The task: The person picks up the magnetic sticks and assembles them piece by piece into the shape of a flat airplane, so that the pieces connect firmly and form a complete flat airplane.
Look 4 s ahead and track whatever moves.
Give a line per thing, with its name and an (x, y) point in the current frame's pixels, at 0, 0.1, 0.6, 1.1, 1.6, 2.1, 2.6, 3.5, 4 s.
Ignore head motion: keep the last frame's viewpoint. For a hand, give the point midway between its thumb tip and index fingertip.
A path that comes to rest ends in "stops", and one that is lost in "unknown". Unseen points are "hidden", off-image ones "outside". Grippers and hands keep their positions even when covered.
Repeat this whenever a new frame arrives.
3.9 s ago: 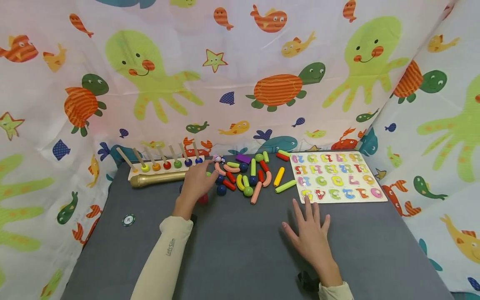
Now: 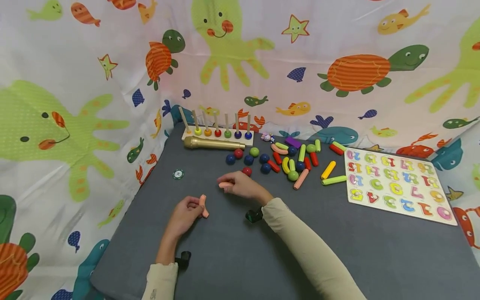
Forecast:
pink curved magnetic stick: (203, 206) (203, 206) (203, 207) (204, 207) (202, 207) (202, 209) (195, 208) stops
pink curved magnetic stick: (225, 184) (221, 188) (211, 192) (214, 193) (211, 187) (210, 189) (202, 190) stops
left hand: (205, 203) (206, 203) (206, 204) (208, 202) (206, 202) (205, 202) (198, 201) (200, 193) (199, 193)
right hand: (222, 184) (219, 188) (210, 193) (212, 193) (217, 185) (214, 188) (210, 188) (233, 167) (276, 161)

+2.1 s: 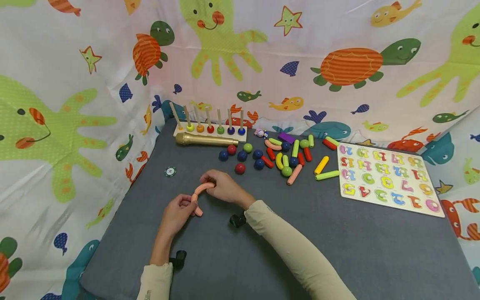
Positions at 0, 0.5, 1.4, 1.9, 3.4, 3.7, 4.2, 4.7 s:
pink curved magnetic stick: (195, 207) (188, 206) stops
pink curved magnetic stick: (203, 187) (194, 188) (193, 185) stops
short red magnetic stick: (268, 162) (268, 162) (268, 162) (265, 159) (239, 162) (219, 175) (207, 183) (205, 184)
left hand: (198, 200) (191, 199) (193, 191) stops
right hand: (207, 185) (203, 185) (226, 164) (270, 158) (236, 161) (218, 175) (207, 184) (205, 184)

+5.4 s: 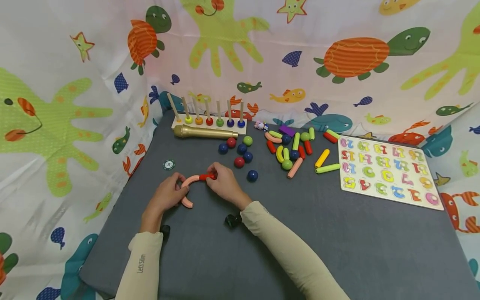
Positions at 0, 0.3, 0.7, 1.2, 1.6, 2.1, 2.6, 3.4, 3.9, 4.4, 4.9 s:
short red magnetic stick: (271, 147) (271, 147) (271, 147) (270, 145) (269, 143) (268, 141) (237, 166) (204, 204) (200, 207) (207, 197) (201, 207)
right hand: (210, 175) (209, 176) (229, 155) (273, 143) (271, 145) (265, 144) (236, 166) (204, 204) (201, 207) (205, 199) (201, 205)

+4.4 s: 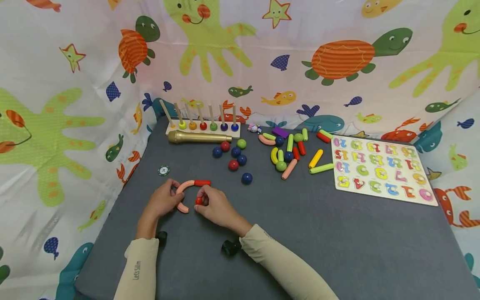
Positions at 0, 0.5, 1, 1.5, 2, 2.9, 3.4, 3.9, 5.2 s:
short red magnetic stick: (200, 201) (196, 210) stops
blue magnetic ball: (247, 178) (247, 178) (247, 178) (247, 178) (241, 179) (230, 181) (216, 183) stops
left hand: (185, 190) (185, 189) (185, 190) (186, 189) (187, 188) (203, 183) (203, 183) (207, 182) (209, 184)
right hand: (199, 203) (195, 209) (199, 211) (199, 212) (231, 180) (230, 180) (216, 182) (217, 182) (276, 152)

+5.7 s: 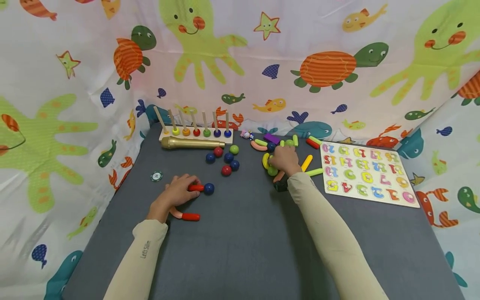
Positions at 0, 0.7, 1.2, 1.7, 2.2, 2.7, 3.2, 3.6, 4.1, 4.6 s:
pink curved magnetic stick: (175, 212) (175, 212) (175, 212) (175, 212) (174, 217) (173, 219) (171, 227) (172, 230) hidden hidden
short red magnetic stick: (196, 188) (195, 187) (196, 188) (196, 188) (196, 192) (195, 194) (195, 202) (197, 203) (199, 205) (201, 207)
short red magnetic stick: (191, 217) (191, 217) (191, 216) (191, 216) (191, 222) (190, 223) (188, 233) (190, 237) stops
blue magnetic ball: (209, 189) (209, 188) (209, 188) (209, 189) (209, 193) (208, 194) (208, 204) stops
short light green magnetic stick: hidden (276, 144) (277, 145) (253, 155) (218, 176) (213, 182) (211, 190) stops
yellow curved magnetic stick: (265, 161) (262, 148) (263, 146) (263, 152) (264, 158) (264, 158) (264, 158) (264, 158) (264, 158) (260, 156)
green magnetic ball: (272, 171) (270, 156) (273, 153) (274, 152) stops
left hand: (203, 189) (203, 189) (203, 188) (203, 189) (203, 192) (202, 194) (202, 203) (207, 201) (215, 199) (215, 198)
right hand: (276, 162) (277, 146) (278, 143) (255, 154) (220, 175) (214, 182) (214, 191) (215, 192) (239, 167) (265, 157)

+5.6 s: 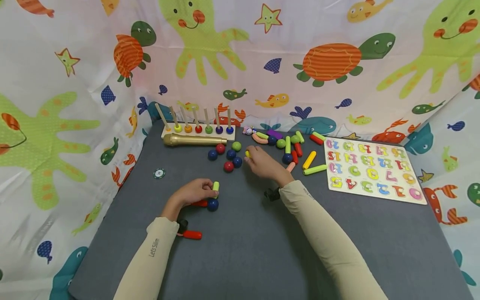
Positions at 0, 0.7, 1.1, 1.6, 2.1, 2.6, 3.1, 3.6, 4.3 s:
yellow curved magnetic stick: (248, 154) (221, 177) (219, 175) (220, 176) (219, 178) (225, 171) (233, 165) (233, 166) (233, 173)
red magnetic ball: (229, 167) (229, 167) (229, 167) (229, 167) (229, 167) (229, 167) (228, 166) (221, 169) (219, 180)
right hand: (247, 154) (222, 173) (218, 176) (219, 175) (219, 177) (228, 171) (229, 163) (224, 169) (226, 175)

